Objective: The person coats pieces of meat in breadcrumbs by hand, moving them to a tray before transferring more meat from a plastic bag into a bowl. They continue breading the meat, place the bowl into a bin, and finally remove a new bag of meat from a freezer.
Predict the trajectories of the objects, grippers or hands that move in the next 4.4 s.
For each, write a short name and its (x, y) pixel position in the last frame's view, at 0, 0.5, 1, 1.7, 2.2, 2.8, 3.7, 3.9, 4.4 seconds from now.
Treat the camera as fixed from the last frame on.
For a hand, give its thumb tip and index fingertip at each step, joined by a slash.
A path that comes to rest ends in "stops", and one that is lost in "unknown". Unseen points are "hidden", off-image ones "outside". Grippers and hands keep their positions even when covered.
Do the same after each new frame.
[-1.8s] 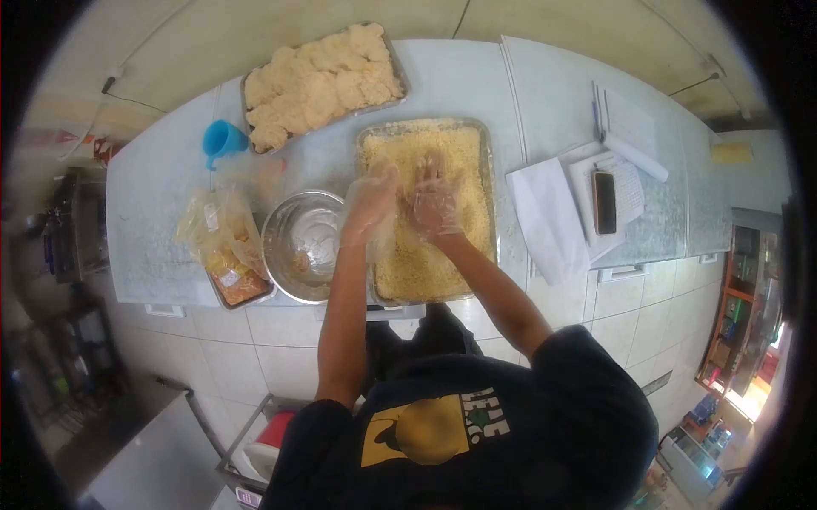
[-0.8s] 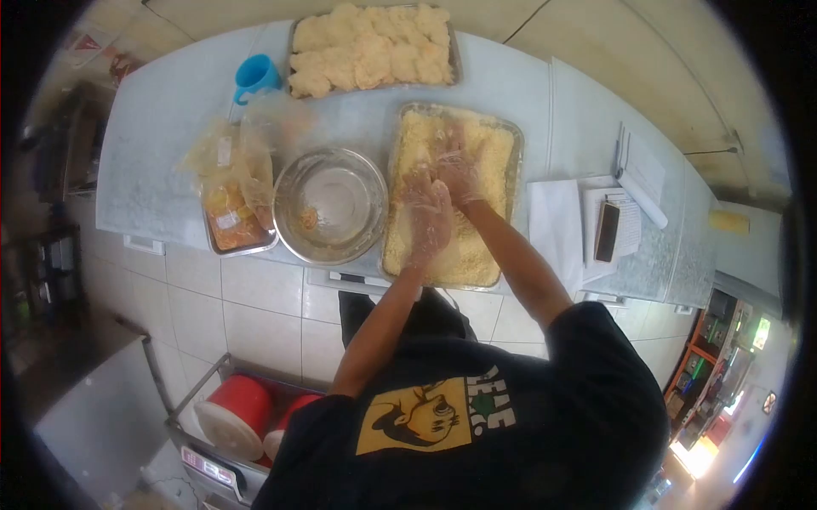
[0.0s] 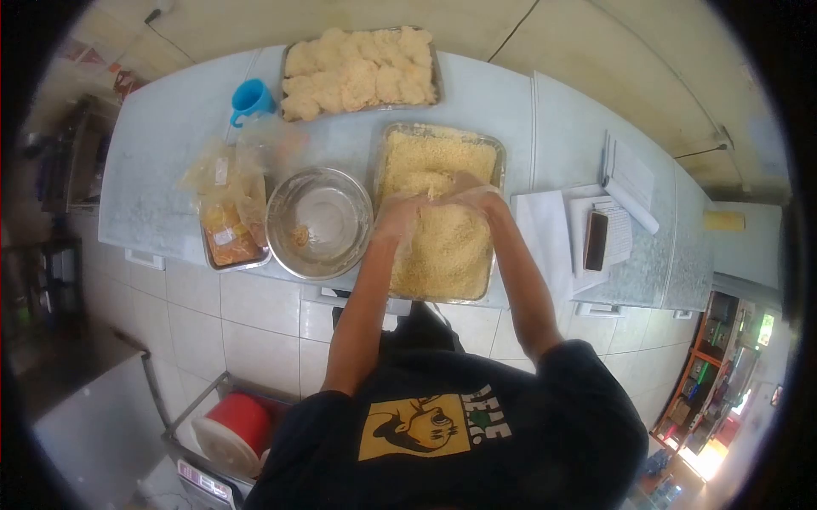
breaded meat cutlet: (428, 186) (423, 182) (445, 166) (403, 103) (349, 81) (339, 89) stops
marinated meat slice: hidden hidden hidden hidden hidden hidden hidden (194, 203) (239, 201)
left hand: (429, 191)/(430, 191) (413, 187)/(408, 173) (428, 211)/(423, 214) (416, 268)/(421, 249) (255, 296)/(269, 280) (195, 245)/(194, 234) (218, 228)/(207, 208) (228, 233)/(225, 217) (195, 233)/(198, 225)
right hand: (439, 200)/(442, 180) (435, 196)/(433, 168) (447, 172)/(452, 159) (407, 84)/(408, 72) (326, 67)/(334, 55) (247, 214)/(253, 205) (242, 202)/(248, 190) (197, 200)/(202, 188) (242, 197)/(249, 183)

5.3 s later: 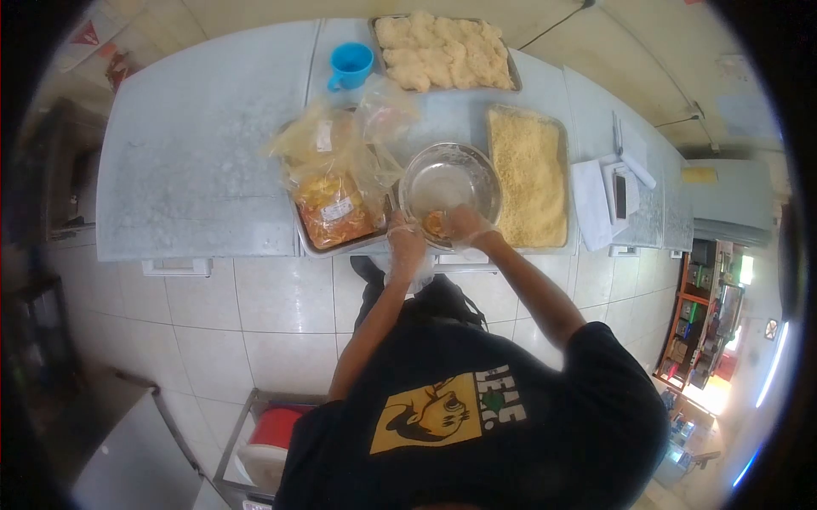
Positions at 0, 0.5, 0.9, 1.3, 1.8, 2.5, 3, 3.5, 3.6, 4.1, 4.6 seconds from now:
marinated meat slice: (437, 223) (433, 177) (431, 223) (450, 180) (424, 216) (420, 211) (427, 202) (434, 193) (430, 191) (456, 175) (419, 206)
left hand: (413, 215)/(407, 207) (411, 216)/(406, 203) (412, 215)/(403, 197) (413, 213)/(408, 199) (408, 212)/(404, 199) (419, 243)/(415, 217) (424, 233)/(416, 216) (414, 224)/(408, 221) (413, 221)/(407, 218) stops
right hand: (443, 220)/(449, 219) (448, 167)/(450, 164) (433, 211)/(437, 208) (458, 177)/(457, 171) (439, 215)/(436, 210) (468, 231)/(467, 225) (418, 235)/(418, 228) (453, 190)/(456, 185) (447, 186)/(449, 182) (459, 184)/(458, 179) (424, 212)/(421, 200)

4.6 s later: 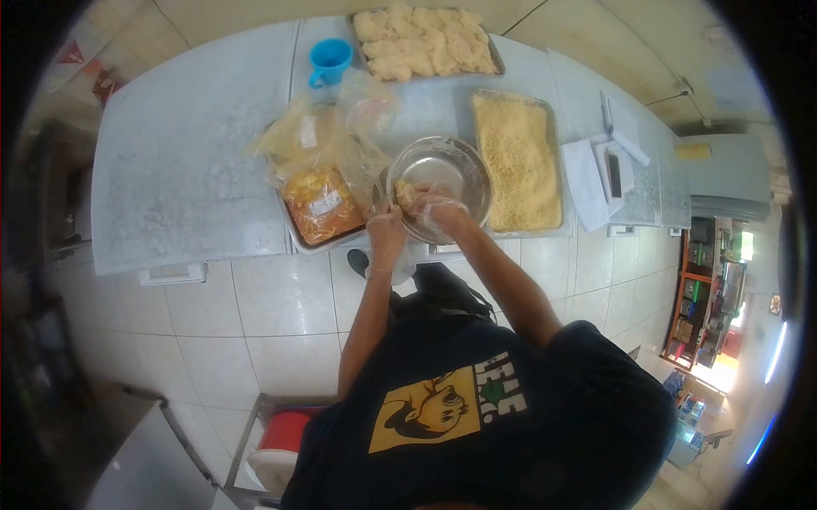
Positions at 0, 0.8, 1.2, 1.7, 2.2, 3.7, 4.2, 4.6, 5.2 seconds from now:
marinated meat slice: (407, 195) (428, 155) (403, 177) (450, 171) (450, 221) hidden hidden hidden hidden
left hand: (397, 206)/(393, 196) (399, 204)/(398, 201) (401, 206)/(399, 204) (399, 208)/(396, 196) (397, 224)/(394, 207) (553, 134)/(533, 120) (553, 130)/(535, 134) (558, 151)/(546, 140) (512, 186)/(508, 169)
right hand: (413, 201)/(410, 189) (434, 154)/(431, 154) (414, 169)/(413, 165) (466, 178)/(464, 172) (473, 210)/(474, 209) (555, 148)/(556, 145) (544, 143)/(534, 148) (531, 178)/(540, 162) (520, 146)/(527, 123)

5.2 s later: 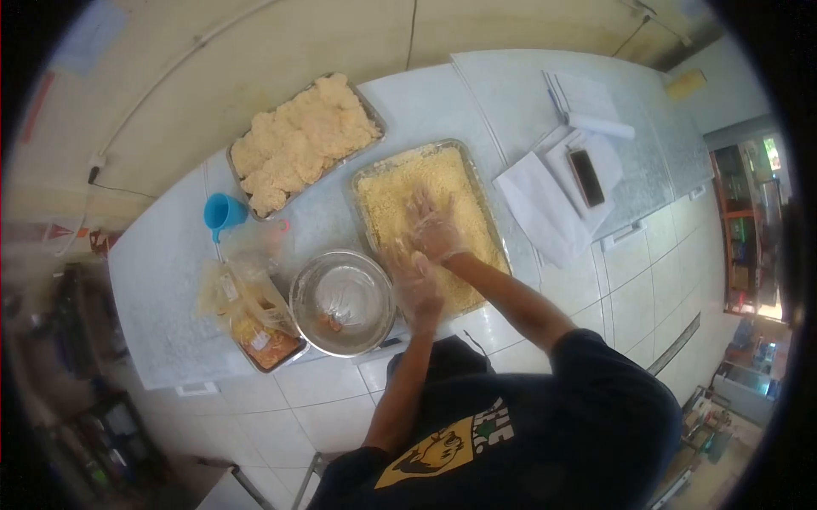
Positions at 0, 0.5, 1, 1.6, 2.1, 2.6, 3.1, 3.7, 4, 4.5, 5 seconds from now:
marinated meat slice: hidden hidden (444, 220) (433, 201) hidden hidden hidden (427, 231) (425, 224) (419, 228) (436, 216)
left hand: (422, 272)/(410, 256) (413, 248)/(393, 237) (404, 227)/(390, 211) (426, 192)/(411, 193) (415, 202)/(403, 196) (401, 205)/(397, 212) (406, 220)/(399, 209) (423, 235)/(413, 236) (429, 237)/(424, 233) (416, 235)/(405, 217) (426, 260)/(414, 254)
right hand: (407, 232)/(410, 197) (447, 220)/(453, 205) (447, 234)/(441, 227) (430, 193)/(439, 193) (431, 238)/(435, 224) (412, 245)/(423, 209) (398, 214)/(393, 182) (438, 227)/(446, 222) (441, 228)/(444, 225) (434, 230)/(426, 213) (438, 216)/(433, 209)

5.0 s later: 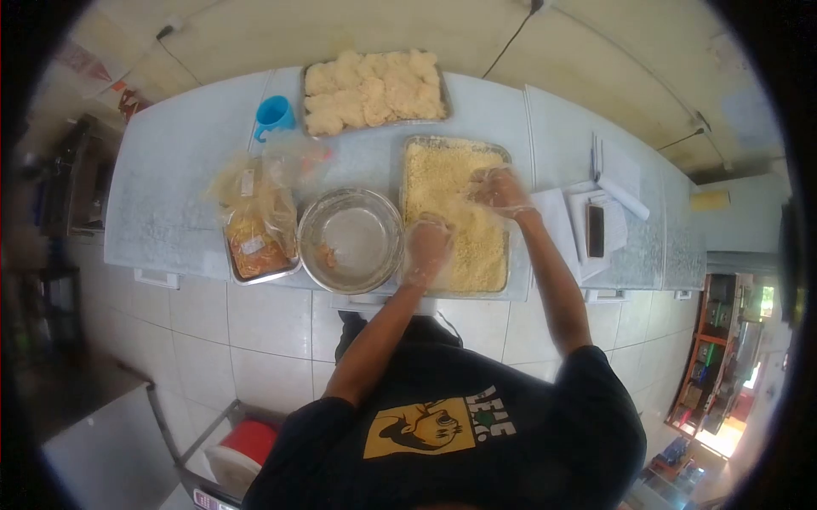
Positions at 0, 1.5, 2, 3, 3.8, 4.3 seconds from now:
empty yellowish plastic bag: (240, 184) (240, 184) (240, 184) (271, 180) (278, 265) (538, 486)
left hand: (448, 229)/(439, 220) (463, 219)/(459, 220) (273, 218)/(258, 203) (268, 188)/(267, 176) (249, 312)/(253, 266) (517, 501)/(524, 501)
right hand: (477, 193)/(475, 186) (470, 172)/(470, 172) (297, 207)/(285, 164) (265, 179)/(277, 168) (282, 276)/(302, 254) (539, 484)/(546, 476)

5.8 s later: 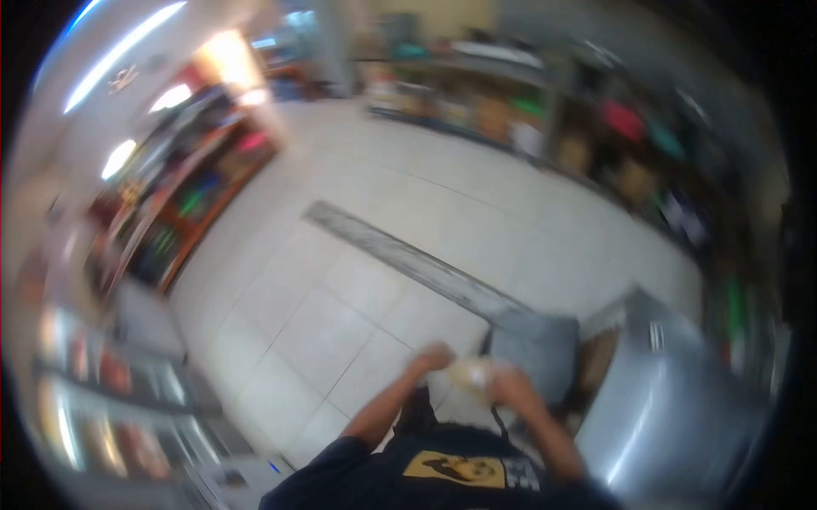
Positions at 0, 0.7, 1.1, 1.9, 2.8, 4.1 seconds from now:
empty yellowish plastic bag: (470, 375) (495, 324) (536, 256) (522, 365) hidden (535, 362)
left hand: (451, 357)/(447, 357) (489, 312)/(498, 323) (515, 273)/(518, 282) (522, 320)/(519, 328) (521, 363)/(524, 362) (535, 341)/(533, 343)
right hand: (489, 382)/(493, 374) (488, 294)/(497, 294) (513, 235)/(518, 234) (513, 373)/(518, 374) (518, 368)/(523, 375) (519, 365)/(522, 374)

